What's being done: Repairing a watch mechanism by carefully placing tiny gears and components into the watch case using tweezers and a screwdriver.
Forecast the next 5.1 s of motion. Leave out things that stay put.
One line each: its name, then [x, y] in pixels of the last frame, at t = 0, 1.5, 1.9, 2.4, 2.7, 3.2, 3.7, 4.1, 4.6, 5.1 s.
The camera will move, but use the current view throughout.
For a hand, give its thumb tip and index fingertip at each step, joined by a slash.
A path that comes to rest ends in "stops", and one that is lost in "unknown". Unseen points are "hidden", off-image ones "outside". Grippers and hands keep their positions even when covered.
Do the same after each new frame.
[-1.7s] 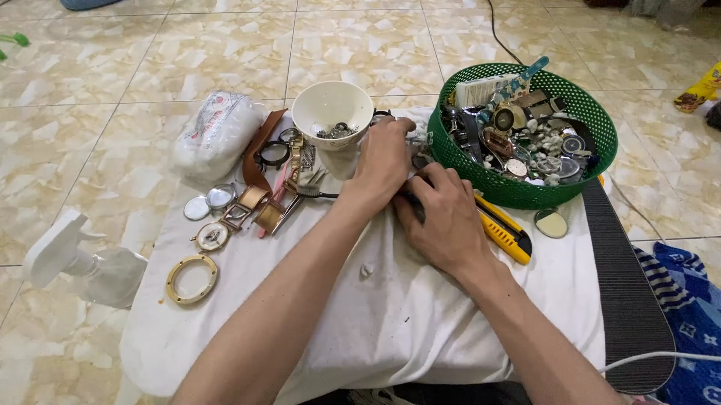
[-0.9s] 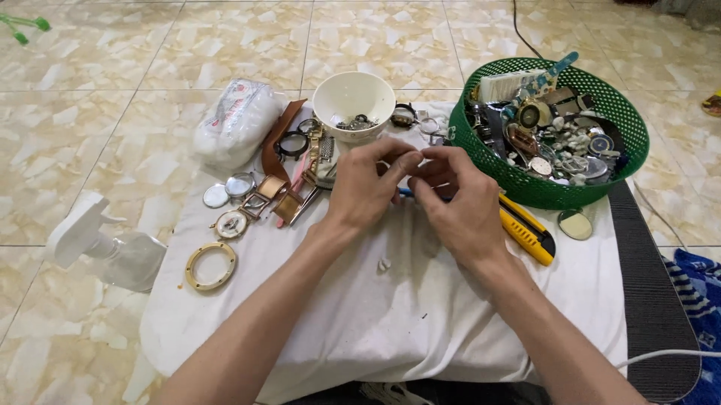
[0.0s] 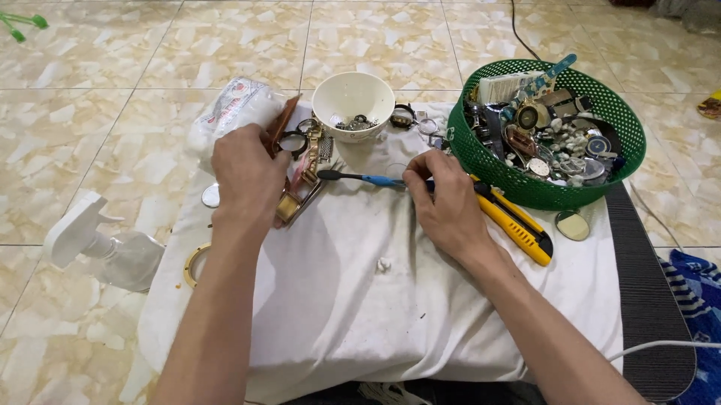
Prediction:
brown leather watch strap: [275, 133] [271, 203] stops
large black round watch case: [293, 142] [293, 142] [293, 142] [293, 142] [293, 142] [298, 143] [297, 122] [394, 192] [391, 199] [391, 199]
blue and black toothbrush: [394, 182] [407, 170] stops
left hand: [279, 155]/[267, 145] [278, 179]/[277, 169] [260, 165]/[266, 146] [261, 173]/[267, 149] [267, 168]/[271, 141] [283, 153]/[294, 147] [280, 134]/[290, 119] [372, 179]/[379, 173] [386, 174]/[388, 187] [379, 183]/[385, 167]
right hand: [406, 173]/[408, 177] [420, 170]/[412, 172] [419, 177]/[412, 176] [418, 178]/[414, 173] [418, 178]/[414, 173] [417, 176]/[412, 174] [420, 169]/[413, 166] [403, 181]/[398, 172] [419, 181]/[404, 168] [410, 190]/[403, 169]

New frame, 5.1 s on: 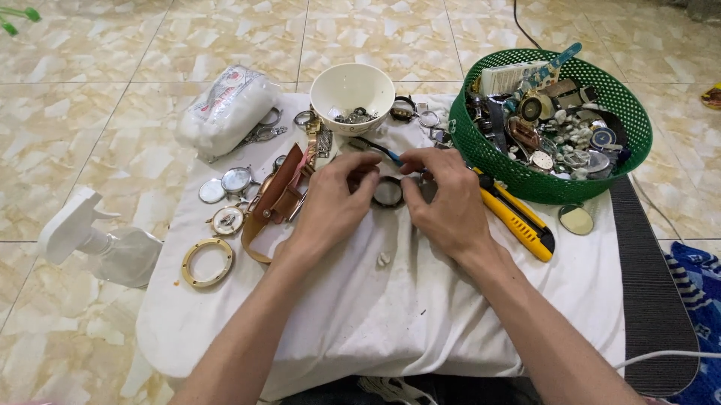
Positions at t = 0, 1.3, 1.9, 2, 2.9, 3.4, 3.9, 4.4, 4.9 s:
large black round watch case: [388, 191] [388, 180] [396, 180] [398, 178] [403, 168] [394, 173] [390, 189] stops
left hand: [375, 176]/[381, 159] [396, 199]/[387, 193] [394, 192]/[382, 149] [398, 186]/[392, 164] [399, 172]/[392, 154] [389, 194]/[398, 178] [404, 208]/[383, 158] [403, 206]/[381, 173] [404, 206]/[382, 173]
right hand: [408, 182]/[399, 161] [418, 175]/[408, 165] [407, 179]/[404, 160] [407, 177]/[404, 162] [402, 178]/[416, 153] [430, 160]/[428, 163] [411, 176]/[406, 159] [402, 180]/[398, 162] [403, 177]/[404, 165]

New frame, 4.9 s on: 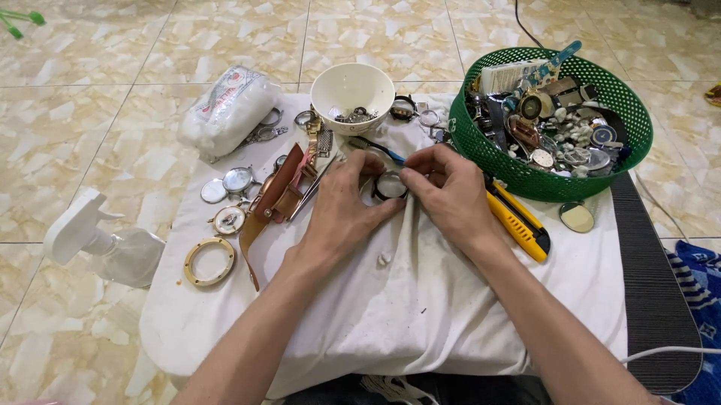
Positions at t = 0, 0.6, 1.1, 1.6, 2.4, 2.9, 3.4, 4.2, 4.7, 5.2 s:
large black round watch case: [390, 187] [387, 188] [390, 188] [386, 175] [401, 159] [401, 162] [398, 160] [386, 188] stops
clear round watch glass: [390, 183] [387, 184] [391, 186] [386, 175] [401, 159] [401, 162] [398, 160] hidden hidden hidden
left hand: [404, 205]/[382, 173] [405, 203]/[390, 178] [402, 203]/[387, 180] [400, 189]/[386, 167] [395, 162]/[390, 148] [389, 165]/[397, 139] [398, 167]/[389, 140] [387, 184]/[386, 180] [299, 116]/[305, 106] [302, 123]/[306, 119]
right hand: [402, 176]/[403, 165] [403, 181]/[399, 176] [411, 180]/[400, 174] [412, 176]/[403, 160] [402, 175]/[408, 141] [400, 190]/[409, 138] [403, 185]/[405, 141] [390, 200]/[386, 157] [395, 191]/[390, 179] [410, 165]/[407, 166]

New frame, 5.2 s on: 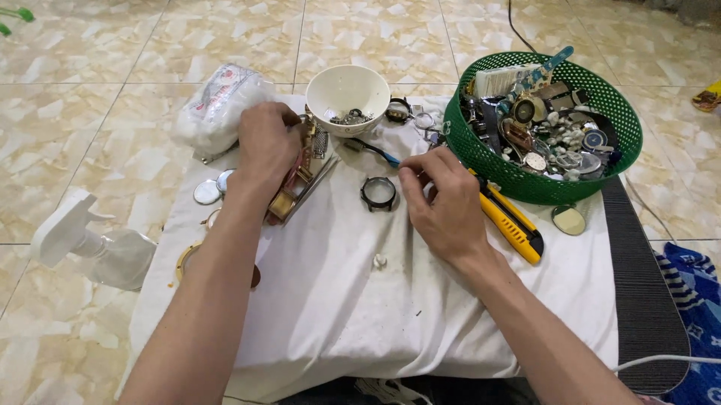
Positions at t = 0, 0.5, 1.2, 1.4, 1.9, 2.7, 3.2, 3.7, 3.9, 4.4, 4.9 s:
brown leather watch strap: [256, 273] [256, 273] [256, 273] [256, 273] [256, 273] [256, 273] [256, 273] [259, 210] [272, 220] stops
small dark metal watch case: [300, 121] [318, 156] [348, 195] stops
left hand: [296, 127]/[300, 122] [325, 169]/[329, 157] [354, 205]/[350, 199] [352, 209]/[350, 192] [350, 217]/[347, 175] [355, 210]/[350, 170] [352, 181]/[358, 162] [288, 156]/[294, 138] [291, 162]/[295, 147] [251, 159]/[257, 134] [312, 190]/[313, 172]
right hand: [404, 170]/[401, 171] [432, 155]/[428, 160] [379, 206]/[376, 174] [383, 207]/[378, 179] [430, 176]/[430, 158] [404, 178]/[399, 167] [390, 188]/[389, 179] [373, 215]/[373, 176] stops

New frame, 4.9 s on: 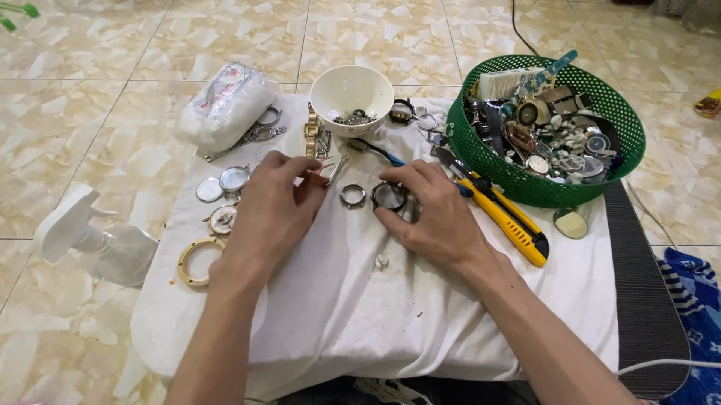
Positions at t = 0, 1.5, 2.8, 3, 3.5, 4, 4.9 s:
left hand: [319, 188]/[320, 170] [263, 157]/[265, 135] [361, 201]/[358, 188] [361, 199]/[363, 187] [279, 195]/[240, 154] [267, 206]/[263, 180] [269, 124]/[273, 109]
right hand: [376, 211]/[378, 176] [376, 219]/[370, 188] [371, 217]/[364, 182] [376, 204]/[368, 187] [382, 201]/[378, 181] stops

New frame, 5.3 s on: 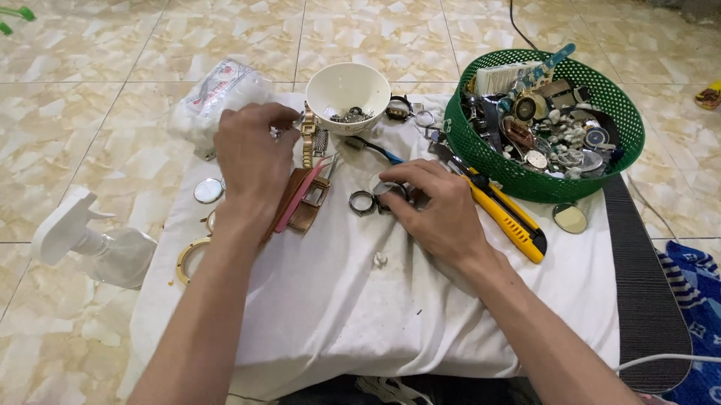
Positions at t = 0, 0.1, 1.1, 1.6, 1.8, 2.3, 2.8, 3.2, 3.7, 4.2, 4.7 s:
thin silver watch case ring: [286, 127] [292, 130] [384, 175] [387, 178] [386, 181] [389, 186] [406, 171] stops
clear round watch glass: [384, 188] [382, 184] [386, 177] [387, 178] [386, 181] [388, 185] [406, 171] stops
left hand: [293, 134]/[299, 119] [302, 141]/[310, 129] [379, 178]/[371, 160] [384, 183]/[375, 162] [385, 175]/[378, 163] [386, 179]/[381, 168] [405, 172]/[401, 159] [403, 163]/[404, 157] [401, 167]/[398, 151] [403, 167]/[401, 151] [402, 162]/[399, 148]
right hand: [387, 194]/[379, 177] [387, 194]/[379, 176] [401, 189]/[397, 160] [397, 180]/[390, 157] [398, 181]/[394, 157] [400, 185]/[394, 160] [419, 169]/[413, 153] [419, 171]/[414, 155] [416, 172]/[413, 149] [419, 172]/[418, 146] [403, 190]/[411, 143]

